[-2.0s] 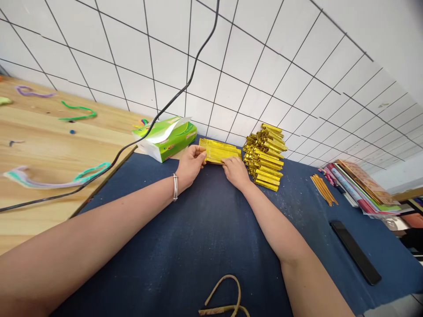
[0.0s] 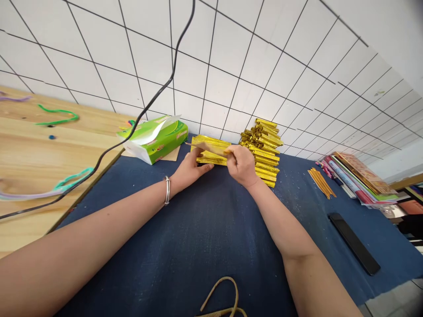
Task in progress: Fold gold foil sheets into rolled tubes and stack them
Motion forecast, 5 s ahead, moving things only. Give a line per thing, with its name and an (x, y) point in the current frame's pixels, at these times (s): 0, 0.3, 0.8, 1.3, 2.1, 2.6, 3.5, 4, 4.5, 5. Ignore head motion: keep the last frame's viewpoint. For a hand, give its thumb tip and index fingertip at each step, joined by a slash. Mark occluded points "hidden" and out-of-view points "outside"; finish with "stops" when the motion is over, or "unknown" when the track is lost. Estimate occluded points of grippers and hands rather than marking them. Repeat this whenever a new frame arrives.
gold foil sheet with tan backing: (211, 148) (214, 174) (217, 180) (214, 193) (215, 191) (214, 187) (211, 188) (214, 187) (211, 188) (213, 193)
left hand: (213, 166)/(210, 152) (201, 156)/(205, 153) (207, 162)/(207, 169) (211, 189)/(218, 184) (206, 215)/(215, 192) (194, 197)/(202, 191) (192, 195)/(195, 195) (200, 191)/(195, 190) (198, 194)/(200, 173) (199, 194)/(205, 191)
right hand: (232, 157)/(225, 152) (223, 159)/(221, 162) (213, 173)/(215, 171) (215, 172)/(214, 167) (221, 219)/(216, 190) (230, 202)/(221, 198) (231, 200)/(228, 199) (236, 190)/(233, 179) (222, 210)/(215, 203) (224, 210)/(217, 205)

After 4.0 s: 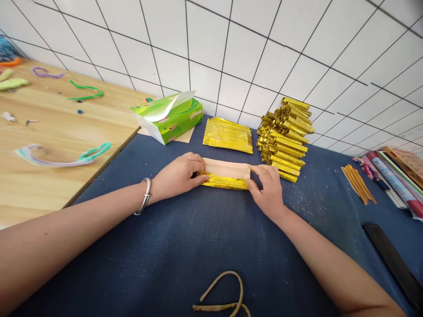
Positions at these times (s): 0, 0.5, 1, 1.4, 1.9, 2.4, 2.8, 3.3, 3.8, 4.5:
gold foil sheet with tan backing: (225, 175) (223, 175) (224, 181) (224, 183) (225, 196) (225, 197) (226, 198) (224, 194) stops
left hand: (210, 178)/(206, 176) (208, 180)/(212, 158) (208, 181)/(216, 178) (212, 190)/(214, 189) (219, 216)/(224, 216) (221, 215)/(225, 202) (220, 213)/(220, 201) (220, 205)/(219, 196) (219, 202)/(221, 192) (219, 202)/(225, 192)
right hand: (250, 181)/(248, 168) (232, 201)/(225, 192) (234, 201)/(228, 195) (243, 189)/(233, 184) (231, 205)/(226, 190) (230, 207)/(224, 188) (235, 204)/(229, 188) (232, 208)/(225, 188) (232, 211)/(223, 198) (237, 201)/(229, 189)

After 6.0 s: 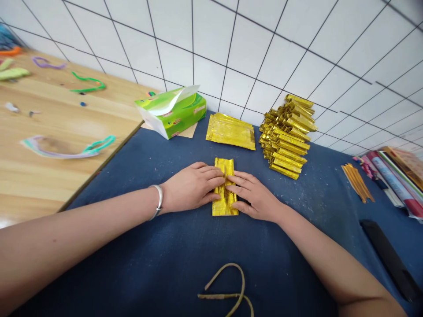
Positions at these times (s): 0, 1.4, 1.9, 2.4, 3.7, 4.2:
right hand: (234, 207)/(226, 187) (238, 194)/(233, 182) (237, 198)/(230, 186) (238, 194)/(232, 185) (234, 178)/(230, 163) (239, 218)/(232, 200)

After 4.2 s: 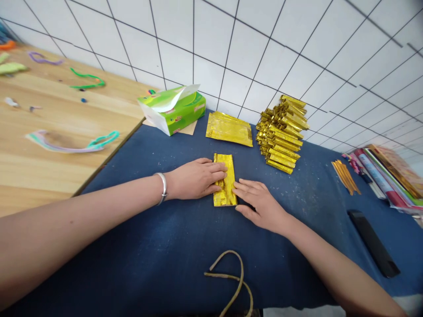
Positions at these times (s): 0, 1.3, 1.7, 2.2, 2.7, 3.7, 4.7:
left hand: (221, 188)/(227, 180) (222, 189)/(227, 180) (222, 188)/(229, 177) (217, 196)/(229, 186) (219, 238)/(228, 219) (221, 183)/(217, 170) unknown
right hand: (239, 207)/(232, 192) (230, 167)/(220, 162) (230, 167)/(218, 161) (227, 171)/(218, 162) (222, 179)/(218, 163) stops

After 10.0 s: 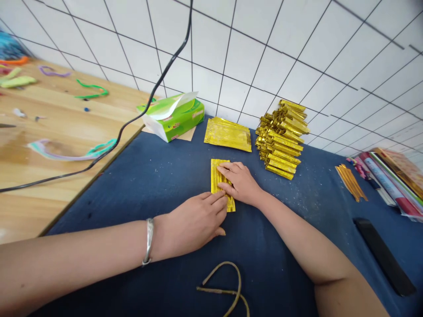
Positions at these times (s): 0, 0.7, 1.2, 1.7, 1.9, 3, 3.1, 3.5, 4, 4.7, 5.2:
left hand: (226, 230)/(228, 210) (227, 234)/(229, 210) (227, 234)/(228, 210) (226, 235)/(230, 209) (226, 235)/(229, 209) (225, 235)/(228, 209) (225, 234)/(227, 209) (225, 234)/(227, 209) (226, 219)/(229, 200) (219, 244)/(238, 203) (217, 229)/(236, 197)
right hand: (220, 185)/(216, 168) (224, 161)/(221, 150) (225, 169)/(225, 158) (233, 161)/(227, 159) (238, 183)/(226, 177) (217, 179)/(206, 168) (216, 171)/(205, 161) (207, 168)/(199, 157) (205, 163)/(201, 151) stops

